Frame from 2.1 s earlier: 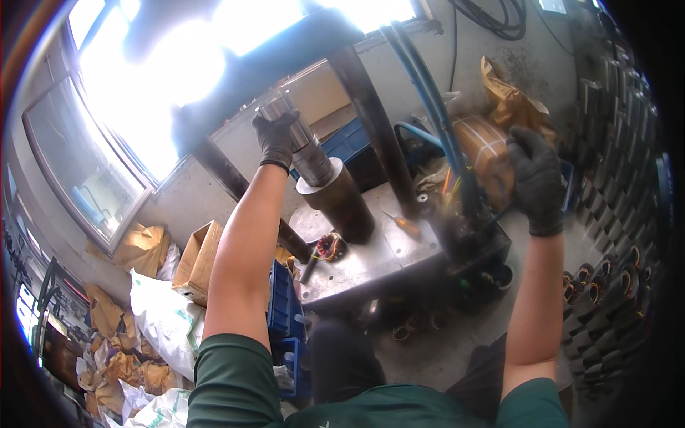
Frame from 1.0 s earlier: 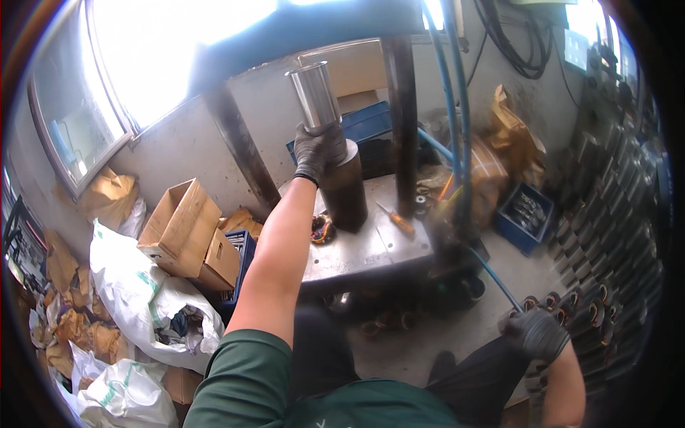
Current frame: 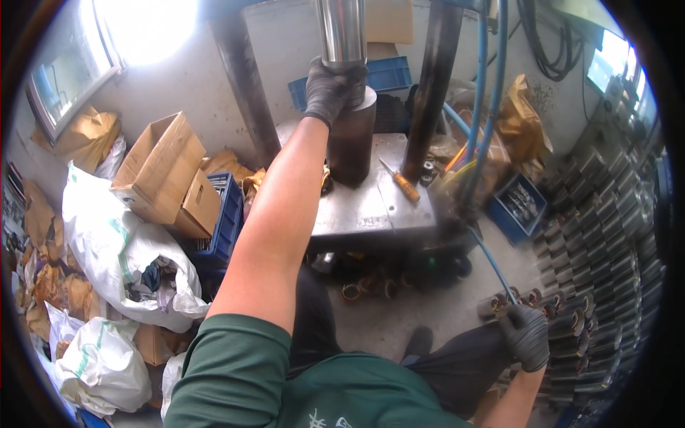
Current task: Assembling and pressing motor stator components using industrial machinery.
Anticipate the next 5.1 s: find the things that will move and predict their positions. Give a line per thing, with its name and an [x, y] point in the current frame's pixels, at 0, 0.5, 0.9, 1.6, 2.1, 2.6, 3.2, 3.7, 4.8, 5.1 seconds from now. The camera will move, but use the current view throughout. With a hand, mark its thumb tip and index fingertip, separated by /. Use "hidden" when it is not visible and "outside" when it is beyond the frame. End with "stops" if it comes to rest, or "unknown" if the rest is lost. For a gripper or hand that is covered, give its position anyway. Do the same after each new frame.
shiny steel stator housing: [342, 30] [343, 30] [345, 35] [346, 34] [346, 41] [346, 47] [345, 51] [346, 55] stops
right hand: [504, 316]/[509, 318] [507, 314]/[509, 315] [515, 306]/[518, 302] [506, 321]/[508, 315] [500, 318]/[509, 322] [501, 315]/[509, 319] [503, 316]/[512, 319] [520, 304]/[515, 294] [514, 313]/[511, 307] [514, 313]/[510, 307]

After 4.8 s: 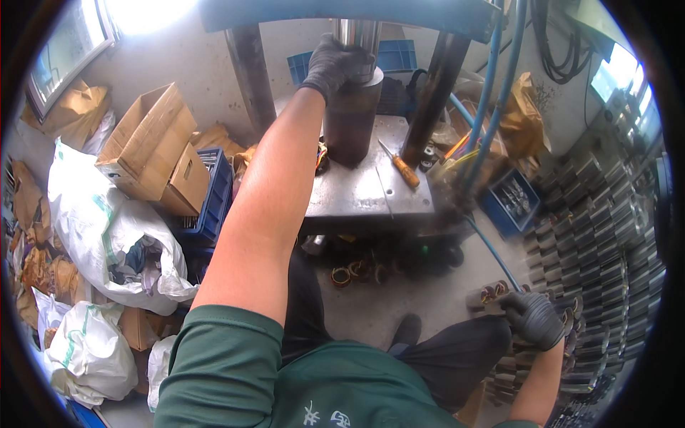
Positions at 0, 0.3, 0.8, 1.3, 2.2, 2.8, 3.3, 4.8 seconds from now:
shiny steel stator housing: [356, 35] [356, 36] [355, 36] [354, 37] [330, 173] [319, 188] [321, 185] [444, 275]
blue press lever with knob: [493, 254] [493, 254] [493, 247] [499, 248] [512, 250] stops
short grey metal sleeve: hidden hidden hidden hidden [366, 204] [340, 194] [390, 187] [353, 52]
left hand: [372, 58]/[346, 47] [372, 57]/[347, 47] [372, 59]/[346, 48] [371, 54]/[335, 32] [347, 177]/[336, 173] [311, 158]/[304, 151] [312, 163]/[305, 160] [416, 229]/[431, 211]
right hand: [509, 308]/[506, 302] [509, 308]/[505, 301] [519, 295]/[514, 285] [543, 139]/[553, 133] [350, 228]/[370, 180] [324, 213]/[322, 168] [413, 194]/[404, 173] [445, 290]/[436, 280]

